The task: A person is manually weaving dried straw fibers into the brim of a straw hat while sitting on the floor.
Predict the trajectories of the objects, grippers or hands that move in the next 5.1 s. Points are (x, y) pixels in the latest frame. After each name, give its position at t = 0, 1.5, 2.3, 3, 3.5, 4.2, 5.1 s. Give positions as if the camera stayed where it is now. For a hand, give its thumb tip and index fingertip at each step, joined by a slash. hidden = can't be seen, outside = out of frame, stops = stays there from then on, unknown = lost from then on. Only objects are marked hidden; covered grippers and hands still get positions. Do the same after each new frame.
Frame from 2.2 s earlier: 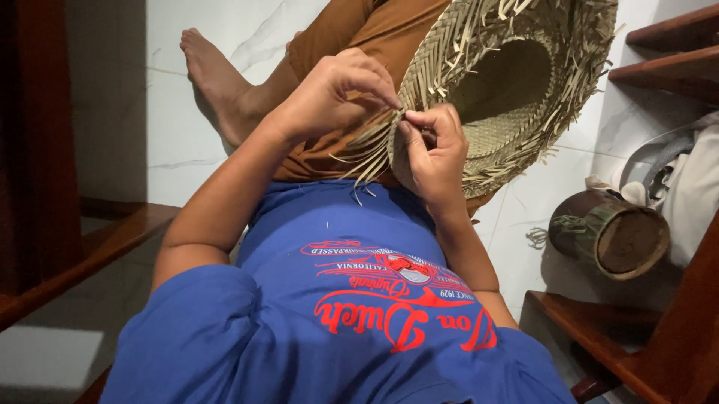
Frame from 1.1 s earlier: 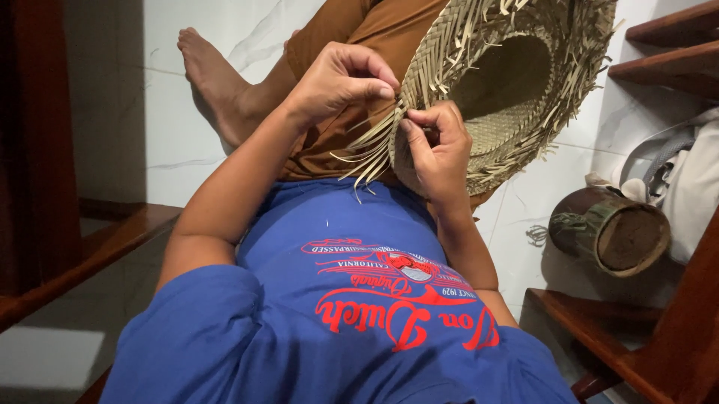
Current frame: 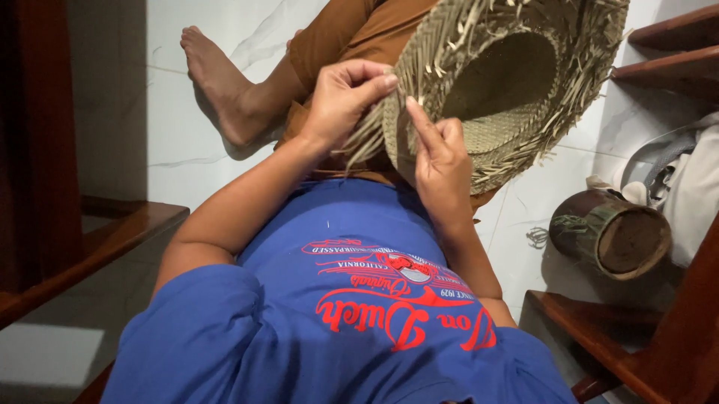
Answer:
left hand: (390, 84)/(394, 74) (391, 96)/(398, 83) (392, 104)/(399, 84) (387, 105)/(398, 102) (384, 107)/(384, 105) (390, 102)/(391, 98) (375, 74)/(376, 73)
right hand: (419, 138)/(408, 106) (409, 131)/(406, 110) (408, 124)/(407, 115) (405, 124)/(410, 121) (406, 126)/(412, 123) (408, 126)/(414, 122) (413, 137)/(401, 101)

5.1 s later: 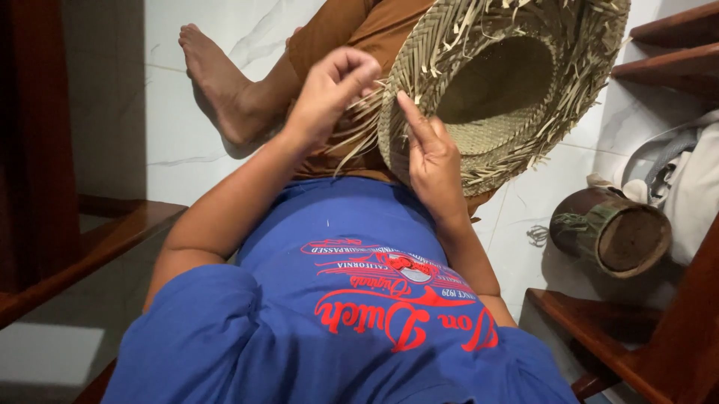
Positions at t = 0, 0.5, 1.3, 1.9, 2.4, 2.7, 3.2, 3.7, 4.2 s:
left hand: (374, 72)/(375, 70) (378, 85)/(379, 75) (378, 83)/(382, 85) (381, 90)/(383, 80) (378, 97)/(381, 84) (377, 101)/(385, 82) (376, 92)/(380, 81) (369, 95)/(371, 88) (387, 95)/(385, 87)
right hand: (413, 136)/(400, 99) (425, 159)/(410, 124) (409, 135)/(403, 112) (412, 135)/(404, 117) (411, 139)/(402, 116) (405, 130)/(402, 113) (405, 120)/(408, 111) (406, 120)/(411, 110) (402, 124)/(406, 117)

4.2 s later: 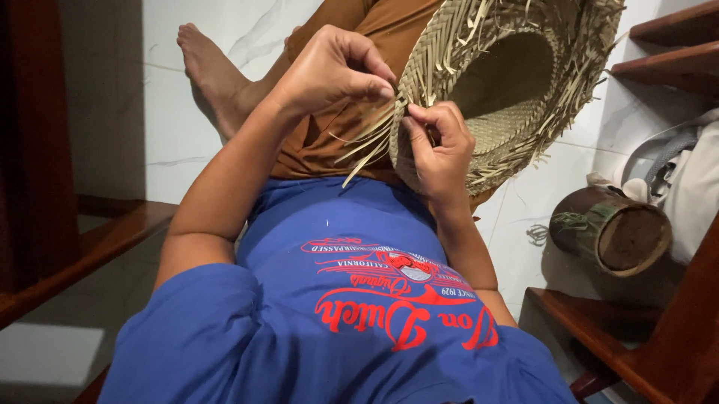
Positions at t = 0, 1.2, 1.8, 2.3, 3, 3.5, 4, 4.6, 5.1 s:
left hand: (391, 92)/(389, 84) (390, 82)/(389, 43) (387, 82)/(393, 74) (386, 79)/(382, 84) (387, 84)/(386, 83) (384, 93)/(387, 81) (387, 93)/(391, 82) (381, 102)/(388, 85) (382, 96)/(383, 88)
right hand: (405, 122)/(409, 114) (404, 119)/(408, 112) (414, 133)/(400, 94) (452, 137)/(456, 112) (413, 134)/(403, 109) (410, 135)/(402, 111) (409, 130)/(406, 113) (406, 130)/(404, 116) (409, 122)/(413, 117)

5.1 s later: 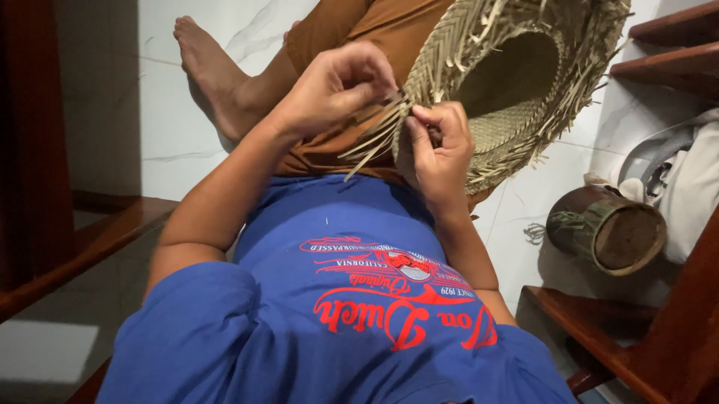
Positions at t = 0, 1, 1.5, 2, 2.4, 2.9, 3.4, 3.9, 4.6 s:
unfinished straw hat with loose fibers: (509, 83) (509, 84) (509, 85) (508, 85) (508, 84) (509, 85) (511, 88) (514, 85) (487, 151)
left hand: (384, 95)/(385, 87) (397, 93)/(393, 94) (393, 96)/(392, 91) (385, 95)/(391, 85) (397, 96)/(399, 94) (391, 80)/(394, 71) (388, 80)/(384, 83) (395, 85)/(395, 80) (390, 163)/(387, 149)
right hand: (410, 122)/(414, 117) (409, 123)/(415, 118) (409, 125)/(414, 121) (409, 123)/(411, 120) (409, 125)/(407, 103) (430, 158)/(415, 119) (431, 134)/(427, 105) (420, 138)/(407, 111) (417, 199)/(400, 175)

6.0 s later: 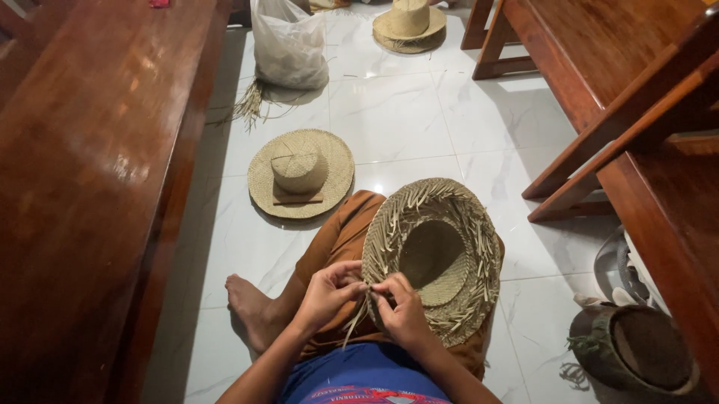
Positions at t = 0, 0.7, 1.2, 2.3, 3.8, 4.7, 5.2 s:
unfinished straw hat with loose fibers: (431, 260) (437, 252) (439, 245) (440, 246) (435, 243) stops
left hand: (363, 290)/(367, 264) (360, 272)/(363, 272) (360, 265)/(364, 260) (360, 261)/(363, 255) (355, 255)/(358, 254) (353, 257)/(351, 258) (352, 253)/(350, 256)
right hand: (377, 299)/(375, 291) (378, 287)/(378, 284) (379, 280)/(380, 275) (380, 278)/(379, 276) (380, 281)/(368, 254) (391, 277)/(379, 253) (387, 279)/(375, 257)

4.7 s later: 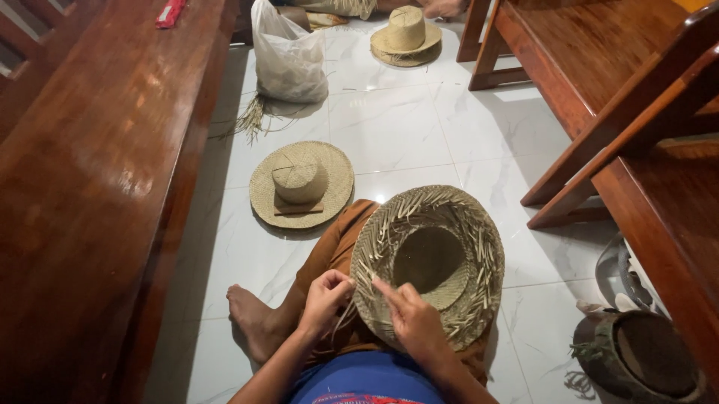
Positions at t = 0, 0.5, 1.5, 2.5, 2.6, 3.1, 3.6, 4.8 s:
left hand: (351, 285)/(350, 286) (349, 281)/(348, 284) (353, 286)/(352, 281) (354, 287)/(355, 281) (354, 287)/(357, 280) (362, 296)/(360, 289) (350, 297)/(356, 294) (349, 292)/(350, 288)
right hand: (390, 303)/(376, 278) (384, 304)/(371, 283) (380, 312)/(369, 296) (379, 310)/(369, 295) (375, 309)/(368, 298) (374, 307)/(375, 304) (373, 304)/(374, 303) (366, 306)/(368, 303)

